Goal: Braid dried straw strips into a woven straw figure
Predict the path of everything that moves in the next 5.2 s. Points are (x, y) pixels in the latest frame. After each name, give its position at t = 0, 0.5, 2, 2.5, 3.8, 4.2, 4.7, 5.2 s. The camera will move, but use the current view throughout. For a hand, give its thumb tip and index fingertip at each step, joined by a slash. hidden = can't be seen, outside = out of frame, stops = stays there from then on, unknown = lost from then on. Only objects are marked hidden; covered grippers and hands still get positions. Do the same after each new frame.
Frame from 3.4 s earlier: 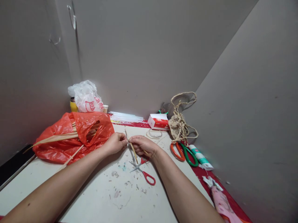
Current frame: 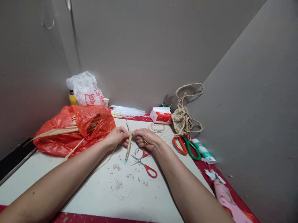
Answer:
right hand: (132, 134)/(138, 135) (132, 135)/(137, 135) (128, 133)/(134, 138) (129, 135)/(133, 137) (127, 143)/(127, 148) (124, 142)/(126, 149) (125, 132)/(127, 139) (125, 135)/(127, 138)

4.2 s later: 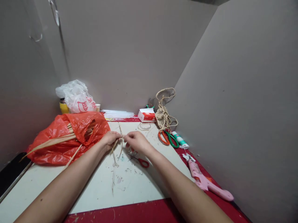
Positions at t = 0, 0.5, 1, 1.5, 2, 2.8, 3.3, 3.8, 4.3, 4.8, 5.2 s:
long dried straw strip: (71, 159) (71, 159) (71, 159) (71, 159) (66, 170) (55, 198) (107, 159) (109, 159) (113, 162) (110, 160) (110, 161)
left hand: (124, 135)/(121, 137) (124, 134)/(120, 136) (123, 136)/(122, 138) (125, 140)/(125, 140) (111, 131)/(107, 136) (73, 173)/(64, 181) (121, 137)/(118, 140) (125, 140)/(119, 139) (122, 141)/(120, 138) (127, 137)/(123, 136) (126, 137)/(122, 138)
right hand: (121, 142)/(123, 148) (120, 133)/(123, 139) (121, 137)/(122, 139) (122, 138)/(126, 138) (124, 137)/(126, 137) (124, 137)/(126, 138) (125, 137)/(126, 138) (126, 136)/(127, 137) (125, 134)/(128, 138) (125, 136)/(130, 138) (124, 136)/(127, 140)

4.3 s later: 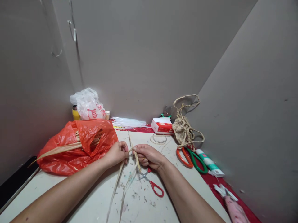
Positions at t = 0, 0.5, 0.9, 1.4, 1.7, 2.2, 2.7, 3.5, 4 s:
long dried straw strip: (117, 180) (113, 179) (114, 178) (118, 179) (118, 183) (115, 181) (109, 178) (114, 179) (120, 182)
left hand: (130, 156)/(127, 151) (135, 153)/(131, 150) (134, 152)/(130, 152) (133, 154)/(130, 153) (130, 152)/(128, 155) (134, 153)/(130, 151) (135, 149)/(130, 152) (135, 150)/(130, 152) (132, 152)/(130, 153)
right hand: (133, 149)/(137, 153) (133, 151)/(139, 153) (132, 150)/(136, 155) (133, 152)/(135, 155) (134, 152)/(138, 155) (134, 152)/(138, 155) (135, 151)/(137, 155) (132, 153)/(136, 156) (135, 155)/(136, 161)

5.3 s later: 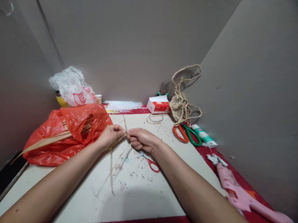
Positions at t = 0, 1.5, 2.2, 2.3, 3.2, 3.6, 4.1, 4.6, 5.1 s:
right hand: (127, 134)/(130, 137) (124, 133)/(129, 139) (128, 135)/(134, 136) (128, 135)/(135, 136) (129, 137)/(135, 139) (127, 137)/(135, 139) (139, 129)/(136, 130) (139, 129)/(146, 131) (127, 133)/(129, 136)

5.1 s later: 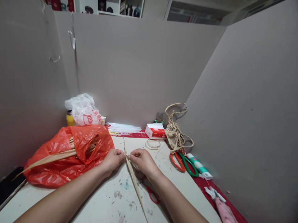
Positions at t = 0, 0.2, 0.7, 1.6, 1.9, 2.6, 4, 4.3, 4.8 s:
right hand: (129, 156)/(130, 159) (129, 157)/(132, 162) (129, 158)/(133, 159) (133, 153)/(132, 156) (131, 159)/(133, 160) (133, 158)/(134, 159) (125, 168)/(121, 167) (127, 153)/(127, 159) (124, 152)/(125, 160)

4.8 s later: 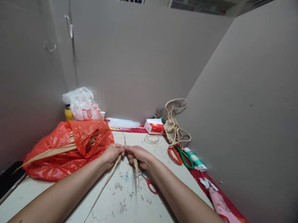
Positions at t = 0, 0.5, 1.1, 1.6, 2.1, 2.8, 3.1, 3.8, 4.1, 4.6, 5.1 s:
braided straw piece: (125, 149) (127, 149) (127, 154) (128, 151) (128, 156) (129, 154) (130, 154) (129, 153) (129, 151) (129, 155) (127, 152)
left hand: (127, 150)/(123, 154) (130, 149)/(129, 153) (127, 155)/(127, 160) (128, 160)/(128, 159) (127, 149)/(124, 154) (130, 154)/(128, 158) (131, 154)/(127, 156) (129, 154)/(128, 158) (130, 154)/(125, 157) (133, 154)/(128, 159) (132, 155)/(128, 159)
right hand: (124, 147)/(125, 154) (127, 147)/(129, 154) (127, 155)/(129, 159) (128, 155)/(131, 157) (128, 155)/(129, 158) (130, 156)/(132, 160) (131, 157)/(134, 161) (130, 155)/(129, 160) (131, 159)/(129, 163) (132, 170)/(126, 170) (128, 156)/(131, 164)

